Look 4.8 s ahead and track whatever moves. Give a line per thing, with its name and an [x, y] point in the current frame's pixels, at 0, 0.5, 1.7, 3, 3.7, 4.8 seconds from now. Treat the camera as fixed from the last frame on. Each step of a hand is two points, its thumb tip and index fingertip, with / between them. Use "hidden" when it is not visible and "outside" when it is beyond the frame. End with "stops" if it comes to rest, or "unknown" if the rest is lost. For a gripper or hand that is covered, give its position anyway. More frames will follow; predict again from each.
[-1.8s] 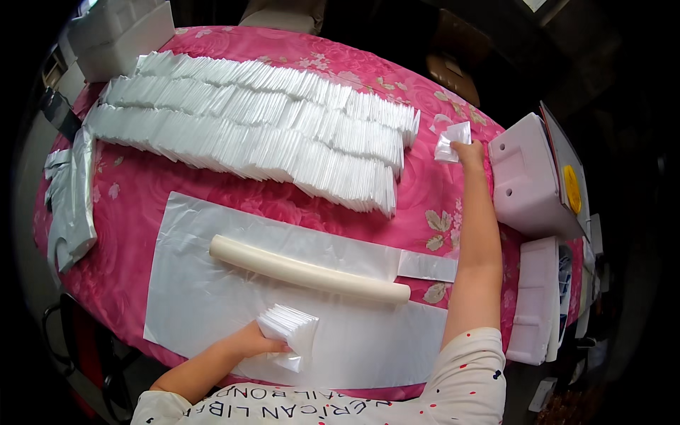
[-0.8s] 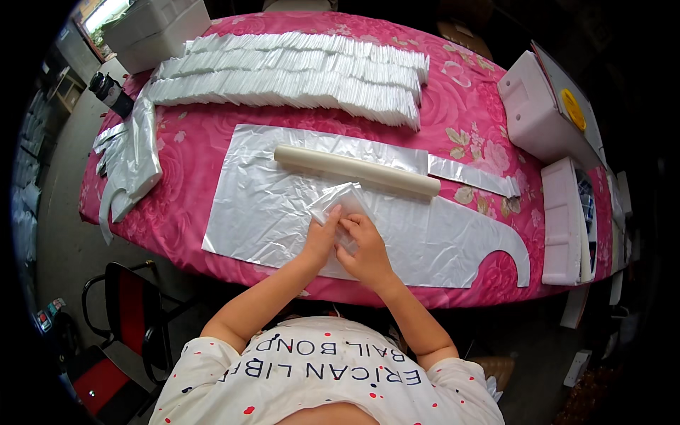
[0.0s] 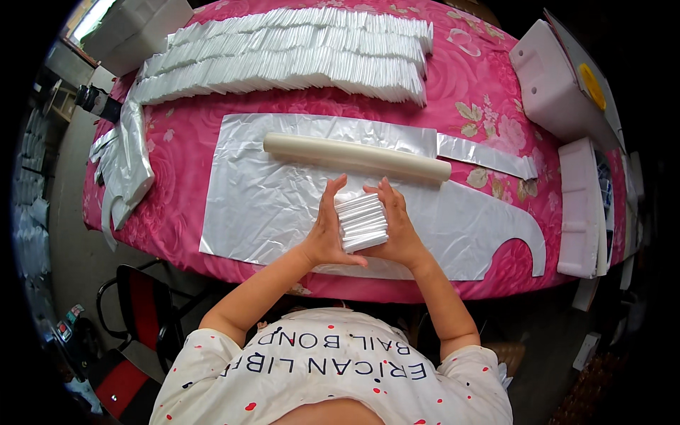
stack of folded white plastic aprons: [361, 222] [359, 221] [349, 228] [460, 48] [442, 43] [445, 43]
left hand: [368, 266]/[330, 180] [365, 244]/[351, 195] [345, 253]/[328, 195] [475, 65]/[445, 52] [464, 58]/[424, 51] [362, 148]/[364, 107]
right hand: [354, 251]/[383, 179] [350, 246]/[369, 188] [348, 248]/[376, 186] [462, 55]/[454, 37] [439, 67]/[461, 45] [453, 87]/[478, 65]

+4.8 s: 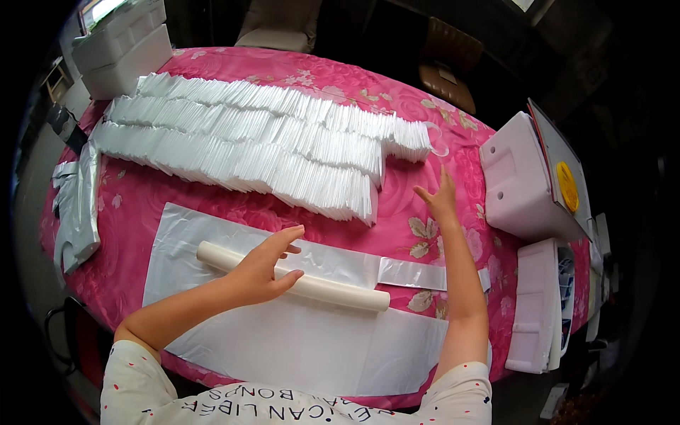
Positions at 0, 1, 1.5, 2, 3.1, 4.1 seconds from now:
stack of folded white plastic aprons: [412, 139] [387, 129] [384, 128] [383, 129] [412, 139] [412, 139]
folded white plastic apron: hidden [416, 154] [416, 154] [416, 154] [445, 140] [428, 138]
left hand: [297, 274]/[304, 230] [211, 350]/[209, 328] stops
right hand: [412, 190]/[444, 165] [403, 158]/[400, 107] [404, 154]/[395, 105] [400, 158]/[393, 109] [440, 144]/[453, 143] [426, 139]/[427, 142]

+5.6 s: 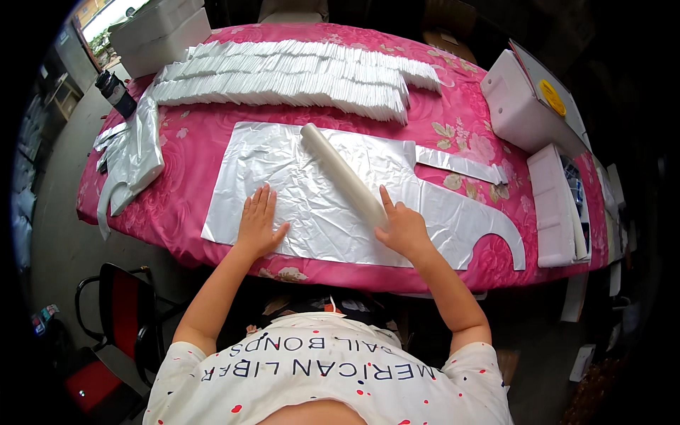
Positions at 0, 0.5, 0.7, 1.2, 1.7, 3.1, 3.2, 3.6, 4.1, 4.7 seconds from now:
cream plastic tube: [345, 177] [378, 204] [441, 213] [436, 218] [379, 219] [388, 223] [387, 223] [390, 214] [387, 225] [388, 226]
thin white plastic apron: [329, 197] [329, 197] [329, 197] [329, 197] [329, 197] [343, 198] [344, 198] [350, 199] [320, 198] [321, 196]
right hand: [380, 230]/[382, 189] [377, 250]/[397, 213] [431, 248]/[455, 218] [431, 255]/[450, 225] [367, 265]/[393, 229] [510, 246]/[512, 244] [506, 243]/[508, 243] [379, 250]/[383, 241] [378, 289]/[396, 282] [376, 295]/[387, 293]

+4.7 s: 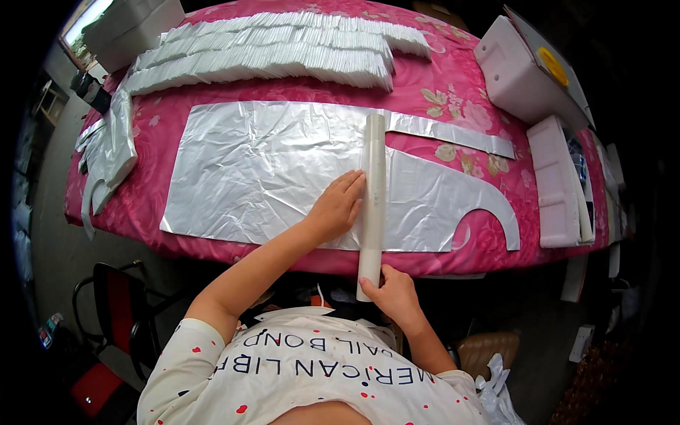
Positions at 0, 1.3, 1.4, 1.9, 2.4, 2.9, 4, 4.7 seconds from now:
cream plastic tube: [373, 203] [371, 200] [371, 200] [371, 200] [371, 200] [371, 200] [356, 198] [217, 190]
thin white plastic apron: [297, 173] [299, 177] [295, 178] [286, 171] [281, 167] [282, 168] [279, 172] [226, 175]
left hand: [357, 202]/[363, 175] [355, 209]/[358, 178] [357, 209]/[358, 179] [359, 210]/[361, 180] [363, 209]/[366, 179] [353, 172]/[357, 145] [305, 115]/[316, 118] [167, 245]/[174, 231]
right hand: [362, 280]/[376, 277] [500, 130]/[496, 120] [519, 138]/[515, 125] [365, 93]/[356, 80] [205, 172]/[207, 150] [413, 190]/[435, 159] [353, 230]/[345, 193] [223, 199]/[209, 177]

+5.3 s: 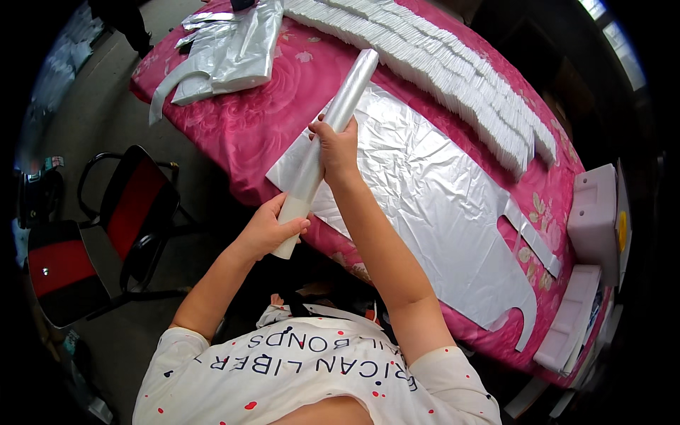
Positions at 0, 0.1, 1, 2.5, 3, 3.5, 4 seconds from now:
cream plastic tube: [323, 151] [342, 159] [390, 252] [428, 244] [447, 230] [490, 233] [439, 259]
thin white plastic apron: [335, 125] [357, 127] [427, 234] [446, 223] [459, 228] [456, 243] [447, 231]
left hand: [306, 223]/[305, 199] [304, 229]/[334, 221] [348, 297]/[348, 291] [404, 246]/[425, 226] [404, 303]/[430, 266] [403, 311]/[430, 276] [397, 298]/[422, 286]
right hand: [319, 123]/[336, 111] [347, 120]/[342, 108] [482, 193]/[475, 190] [487, 192]/[484, 195] [493, 186]/[494, 183] [490, 249]/[500, 232] [447, 272]/[451, 253]

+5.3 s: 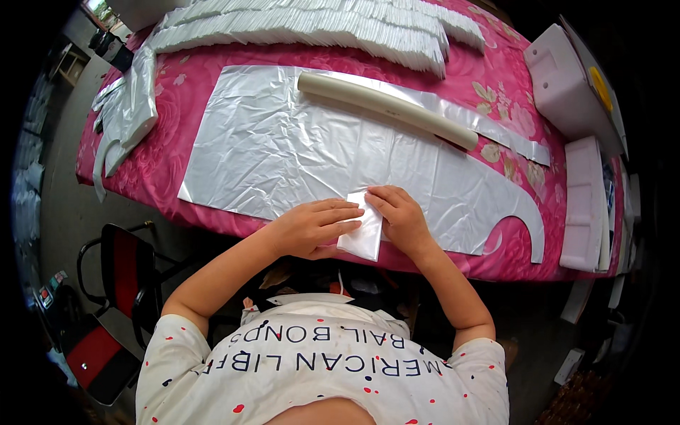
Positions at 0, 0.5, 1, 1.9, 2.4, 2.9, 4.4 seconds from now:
thin white plastic apron: [362, 224] [374, 188] [377, 156] [376, 180] [375, 193] [370, 176] [287, 261]
left hand: [340, 246]/[359, 223] [360, 194]/[357, 168] [380, 217]/[373, 168] [359, 209]/[361, 199] [357, 210]/[366, 187] [356, 179]/[339, 143] [285, 263]/[284, 263]
right hand: [380, 212]/[369, 195] [385, 187]/[380, 183] [378, 172]/[384, 182] [390, 183]/[379, 173] [386, 196]/[382, 192] [379, 176]/[386, 188] [290, 259]/[282, 240]

